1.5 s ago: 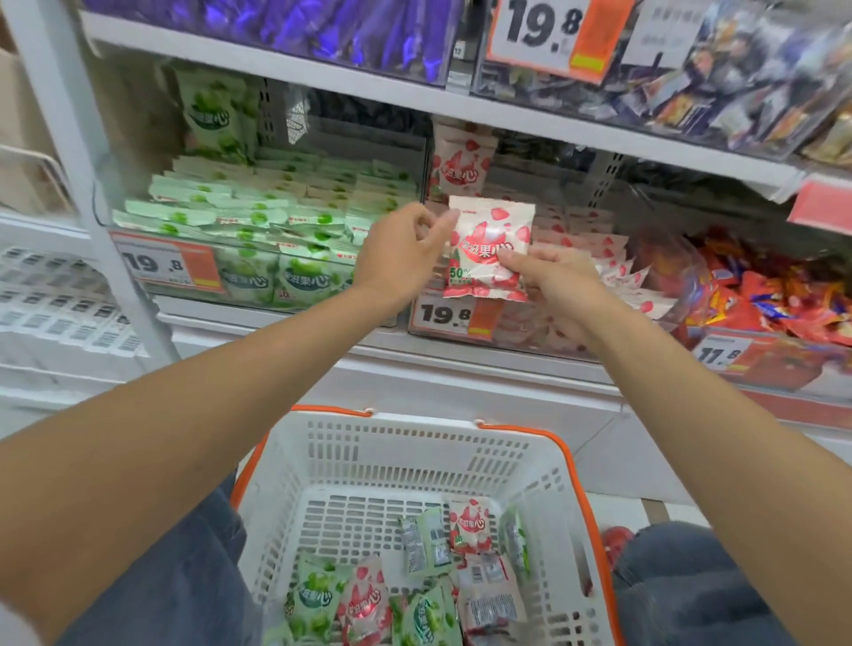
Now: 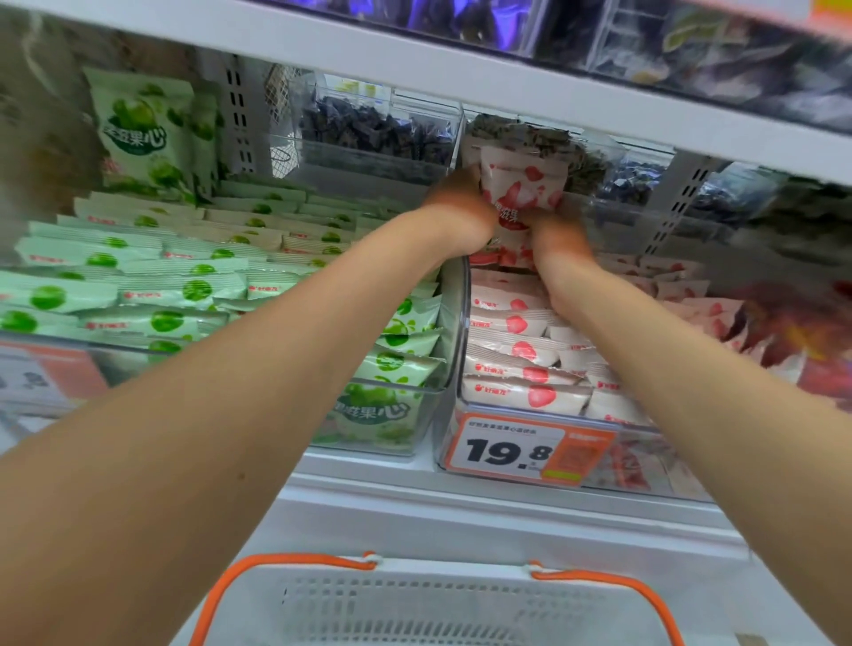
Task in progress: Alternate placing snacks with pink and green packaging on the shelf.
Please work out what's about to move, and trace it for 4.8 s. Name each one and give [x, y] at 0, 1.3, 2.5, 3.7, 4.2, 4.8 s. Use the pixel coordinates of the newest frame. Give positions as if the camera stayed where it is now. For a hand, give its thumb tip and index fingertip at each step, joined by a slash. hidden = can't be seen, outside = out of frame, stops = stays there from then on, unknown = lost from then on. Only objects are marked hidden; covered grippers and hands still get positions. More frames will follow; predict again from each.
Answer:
pink snack packet: [519, 197] [515, 217] hidden hidden hidden hidden
pink snack packet: hidden hidden outside [539, 234] [536, 217] [506, 237]
left hand: [483, 215]/[497, 192] [465, 237]/[463, 238] outside [496, 179]/[483, 206] [495, 174]/[503, 191] [473, 196]/[464, 200]
right hand: [520, 211]/[523, 197] [553, 292]/[549, 278] outside [529, 263]/[538, 245] [535, 245]/[538, 221] [522, 237]/[522, 241]

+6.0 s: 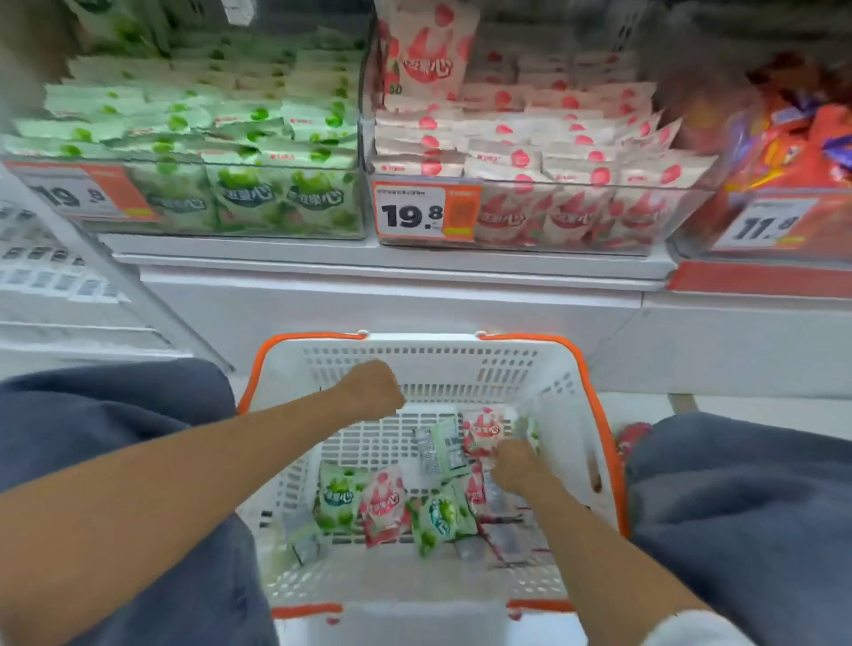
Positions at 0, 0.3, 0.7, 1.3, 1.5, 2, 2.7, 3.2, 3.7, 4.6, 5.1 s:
pink snack packet: hidden hidden [457, 378] [461, 304] [458, 246] [449, 41] [419, 49] [424, 62] stops
left hand: [394, 396]/[396, 405] [386, 418]/[387, 428] [427, 354]/[417, 369] [450, 314]/[450, 298] [446, 267]/[436, 254] [392, 47]/[370, 64] [384, 40]/[378, 60] [391, 45]/[386, 65] [379, 55]/[384, 46] [387, 350]/[382, 355] [360, 421]/[360, 431]
right hand: [496, 464]/[499, 475] [497, 484]/[495, 459] [474, 376]/[468, 361] [445, 284]/[470, 252] [467, 248]/[476, 234] [456, 34]/[465, 32] [430, 39]/[423, 63] [430, 49]/[438, 47] [433, 37]/[463, 6] [454, 350]/[449, 358] [450, 509]/[451, 506]

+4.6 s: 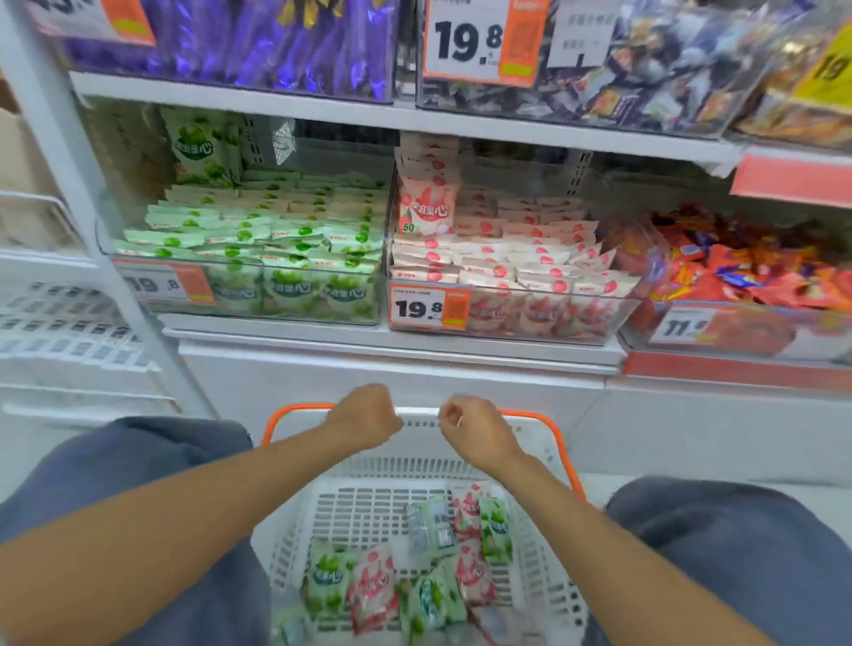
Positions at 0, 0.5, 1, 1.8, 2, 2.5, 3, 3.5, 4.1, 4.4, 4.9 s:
green snack packet: [433, 602] [433, 602] [402, 440] [206, 173] [191, 151] [184, 152] stops
green snack packet: [330, 577] [330, 577] [330, 577] [330, 577] [330, 577] [330, 577] [330, 577] [330, 577] [330, 577] [327, 548] [329, 368]
left hand: [392, 419]/[386, 423] [359, 490]/[358, 500] [396, 405]/[385, 435] [157, 186]/[165, 217] [159, 203]/[169, 230] [158, 206]/[171, 232] [159, 206]/[172, 233] [283, 338]/[279, 354] [303, 508]/[301, 514] [294, 499]/[292, 510] [318, 333]/[298, 372]
right hand: [448, 421]/[444, 428] [440, 591]/[440, 588] [401, 418]/[406, 405] [235, 172]/[245, 162] [208, 144]/[229, 140] [195, 166]/[216, 163] [207, 175]/[227, 171] [340, 326]/[335, 323] [324, 605]/[341, 602] [342, 554]/[329, 559] [327, 382]/[335, 384]

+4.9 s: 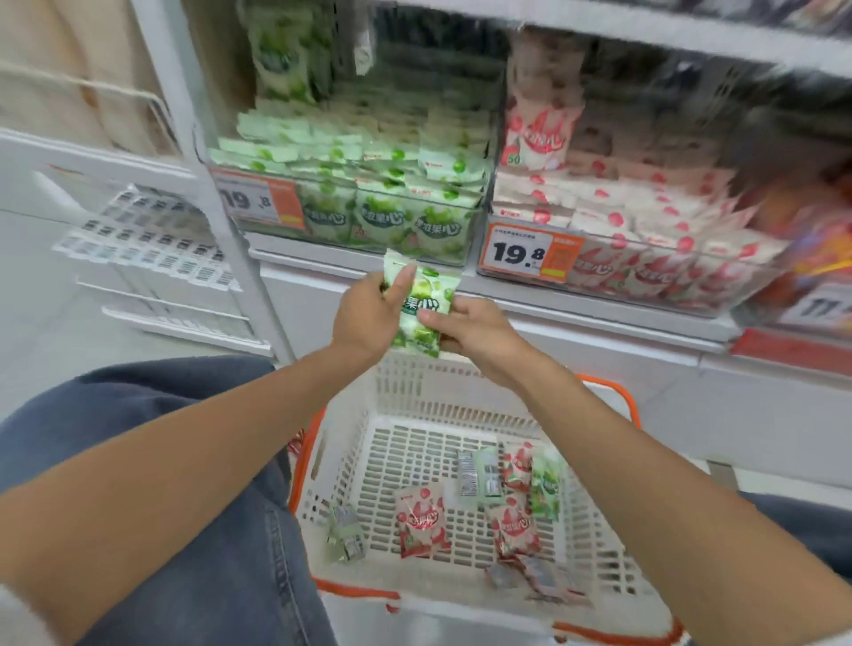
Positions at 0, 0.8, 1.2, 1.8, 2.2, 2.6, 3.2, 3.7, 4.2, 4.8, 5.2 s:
green snack packet: [418, 305] [275, 65] [275, 72] [269, 68] [269, 68] [269, 68] [269, 68] [269, 68] hidden hidden hidden
green snack packet: [346, 534] [346, 534] [346, 534] [346, 534] [346, 534] [350, 536] [429, 305] [318, 130] [269, 69] [261, 77] [259, 77]
left hand: [410, 267]/[388, 305] [230, 117]/[236, 154] [238, 121]/[246, 152] [324, 179]/[326, 198] [360, 424]/[368, 428] [333, 500]/[331, 509] [410, 263]/[398, 281] [287, 98]/[290, 152] [210, 127]/[217, 149] [215, 130]/[223, 150] [226, 134]/[231, 152]
right hand: [415, 319]/[419, 322] [280, 70]/[302, 64] [288, 71]/[318, 65] [362, 156]/[358, 152] [466, 470]/[455, 472] [473, 505]/[465, 510] [436, 331]/[431, 328] [334, 171]/[340, 162] [291, 101]/[297, 97] [281, 82]/[300, 81] [300, 97]/[315, 83]

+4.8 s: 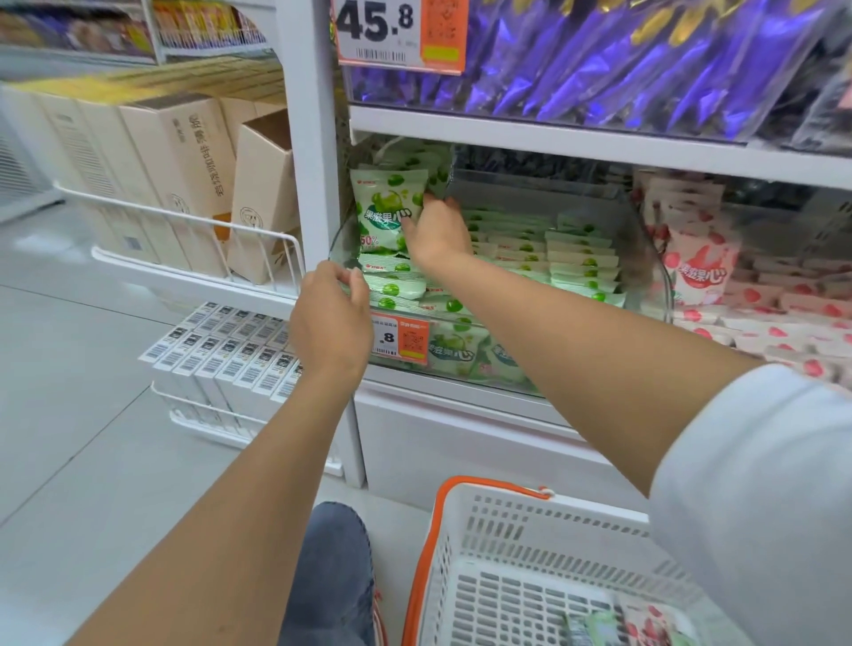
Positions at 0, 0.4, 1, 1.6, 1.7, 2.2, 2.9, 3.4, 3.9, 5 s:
pink snack packet: outside outside outside outside outside [831, 408] [720, 266] [786, 258] stops
pink snack packet: outside outside outside outside outside outside outside outside outside [676, 524]
left hand: [347, 266]/[347, 282] [361, 272]/[360, 287] [497, 632]/[483, 635] [510, 625]/outside [564, 601]/outside [782, 343]/[743, 397] [672, 259]/[654, 259] [697, 295]/[678, 288] [578, 594]/[573, 612] [681, 505]/[644, 542]
right hand: [405, 214]/[419, 211] [431, 231]/[443, 215] outside outside outside [800, 402]/[807, 400] [685, 282]/[691, 268] [760, 327]/[756, 308] outside [707, 573]/[690, 545]

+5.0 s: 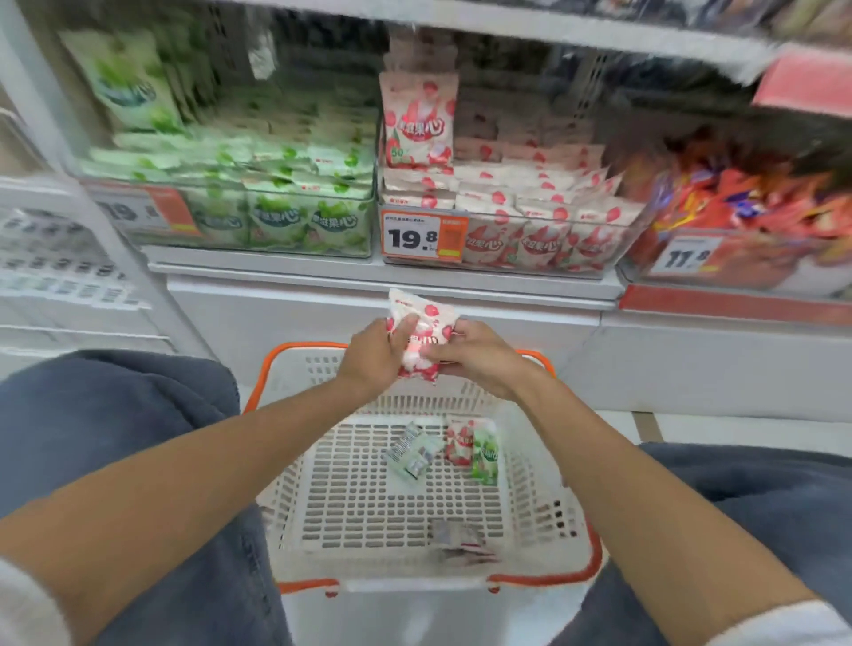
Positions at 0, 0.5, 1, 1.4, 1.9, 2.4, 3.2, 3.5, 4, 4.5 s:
pink snack packet: [421, 334] [434, 141] [418, 138] [415, 131] [415, 131] [415, 131] [415, 131] [415, 131] [415, 131] hidden
pink snack packet: [461, 441] [461, 441] [461, 441] [461, 441] [461, 441] [452, 448] [415, 336] [436, 265] [436, 154] [428, 145]
left hand: [412, 316]/[397, 350] [424, 131]/[405, 170] [393, 132]/[382, 137] [395, 131]/[381, 116] [368, 409]/[364, 410] [359, 456]/[358, 459] [399, 325]/[393, 360] [413, 235]/[424, 288] [416, 111]/[401, 171] [396, 110]/[386, 134]
right hand: [420, 354]/[423, 343] [441, 167]/[449, 149] [426, 157]/[445, 136] [456, 161]/[463, 136] [470, 429]/[465, 441] [456, 451]/[457, 433] [429, 305]/[435, 316] [446, 221]/[439, 267] [428, 150]/[436, 153] [425, 142]/[442, 148]

